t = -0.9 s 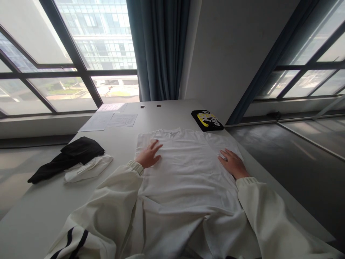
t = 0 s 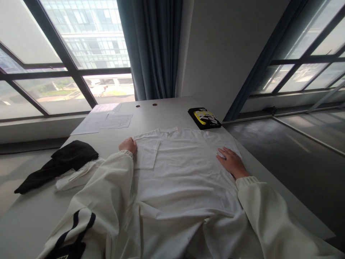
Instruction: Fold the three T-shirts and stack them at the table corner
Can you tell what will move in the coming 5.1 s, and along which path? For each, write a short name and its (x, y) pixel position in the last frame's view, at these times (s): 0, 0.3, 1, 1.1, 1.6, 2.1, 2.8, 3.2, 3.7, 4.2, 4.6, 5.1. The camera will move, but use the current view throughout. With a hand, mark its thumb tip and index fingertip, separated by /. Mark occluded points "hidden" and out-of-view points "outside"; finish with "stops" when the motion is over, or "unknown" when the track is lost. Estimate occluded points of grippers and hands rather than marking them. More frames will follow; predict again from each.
large white T-shirt: (183, 182) (182, 182) (181, 182) (181, 182) (182, 180) (180, 177) (178, 176) (179, 176) stops
left hand: (134, 141)/(132, 142) (146, 145)/(144, 140) (143, 141)/(137, 136) (143, 141)/(137, 136) (157, 141)/(156, 136) (163, 139)/(160, 134) (156, 137)/(153, 131) (153, 137)/(149, 132) (146, 137)/(141, 133) (146, 136)/(141, 132) (137, 137)/(134, 133) (131, 140)/(129, 136)
right hand: (218, 155)/(218, 150) (218, 155)/(218, 150) (220, 152)/(223, 147) (221, 152)/(223, 146) (223, 150)/(223, 145) unknown

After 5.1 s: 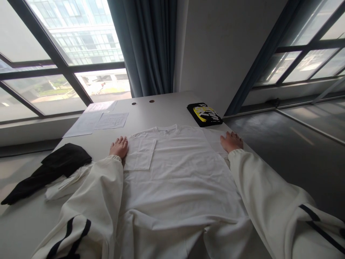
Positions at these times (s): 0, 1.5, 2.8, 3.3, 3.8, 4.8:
left hand: (126, 141)/(125, 137) (122, 172)/(121, 173) (123, 173)/(128, 165) stops
right hand: (222, 135)/(227, 132) (223, 136)/(224, 134) (235, 141)/(235, 137) (231, 142)/(229, 134) (203, 150)/(194, 142) (206, 137)/(209, 135)

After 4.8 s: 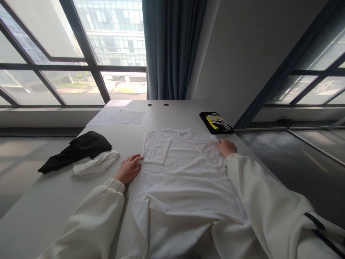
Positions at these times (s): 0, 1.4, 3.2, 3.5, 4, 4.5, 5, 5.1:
large white T-shirt: (184, 183) (183, 186) (182, 184) (181, 184) (181, 186) (181, 188) (174, 185) (174, 185)
left hand: (139, 165)/(143, 159) (139, 165)/(143, 160) (139, 165)/(143, 159) (140, 165)/(144, 161) (144, 170)/(149, 162) (144, 174)/(146, 163) (137, 173)/(137, 162) (137, 171)/(137, 160)
right hand: (216, 144)/(219, 143) (217, 136)/(218, 138) (207, 145)/(208, 139) (203, 147)/(203, 141) (209, 173)/(206, 160) (216, 180)/(211, 167) (205, 171)/(200, 160) (203, 168)/(199, 158)

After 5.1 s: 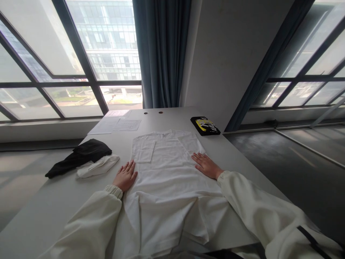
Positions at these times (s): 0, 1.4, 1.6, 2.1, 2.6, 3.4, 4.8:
large white T-shirt: (170, 183) (170, 167) (172, 166) (172, 169) stops
left hand: (136, 172)/(135, 163) (144, 164)/(145, 156) (161, 180)/(164, 169) (163, 198)/(168, 186) (143, 216)/(149, 200) (144, 194)/(147, 187) (141, 185)/(139, 175)
right hand: (196, 166)/(191, 157) (194, 162)/(191, 154) (195, 176)/(191, 168) (213, 189)/(217, 196) (236, 210)/(242, 220) (168, 194)/(166, 178) (206, 184)/(212, 173)

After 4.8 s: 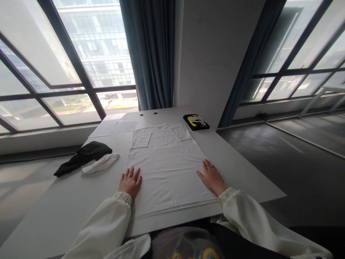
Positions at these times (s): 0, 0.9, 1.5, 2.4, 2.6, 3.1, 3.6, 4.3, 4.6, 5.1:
left hand: (140, 177)/(138, 169) (129, 182)/(125, 174) (127, 183)/(122, 175) (125, 184)/(122, 187) stops

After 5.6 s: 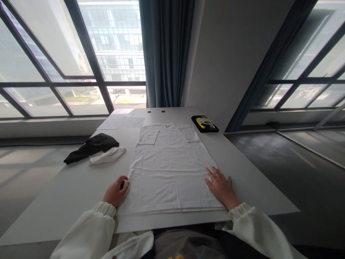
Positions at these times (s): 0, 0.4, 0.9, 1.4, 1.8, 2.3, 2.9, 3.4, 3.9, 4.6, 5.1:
large white T-shirt: (170, 162) (170, 161) (165, 160) (166, 158) (167, 156) (169, 157) (168, 154) (173, 157) (179, 158) (178, 157) (177, 154)
left hand: (128, 182)/(127, 181) (128, 182)/(129, 180) (129, 184)/(131, 185) (130, 187)/(133, 187) (131, 191)/(134, 189) (131, 194)/(135, 193) (130, 196)/(135, 194) (144, 192)/(150, 190) (165, 193)/(172, 185) (162, 184)/(163, 171) (160, 181)/(161, 168)
right hand: (207, 179)/(207, 170) (193, 171)/(193, 165) (146, 151)/(147, 146) (135, 143)/(138, 141) (140, 140)/(140, 139) (143, 137)/(144, 137) (143, 133)/(146, 133) (154, 130)/(154, 130) (161, 134)/(161, 132) (160, 134)/(163, 130) (159, 132)/(163, 128)

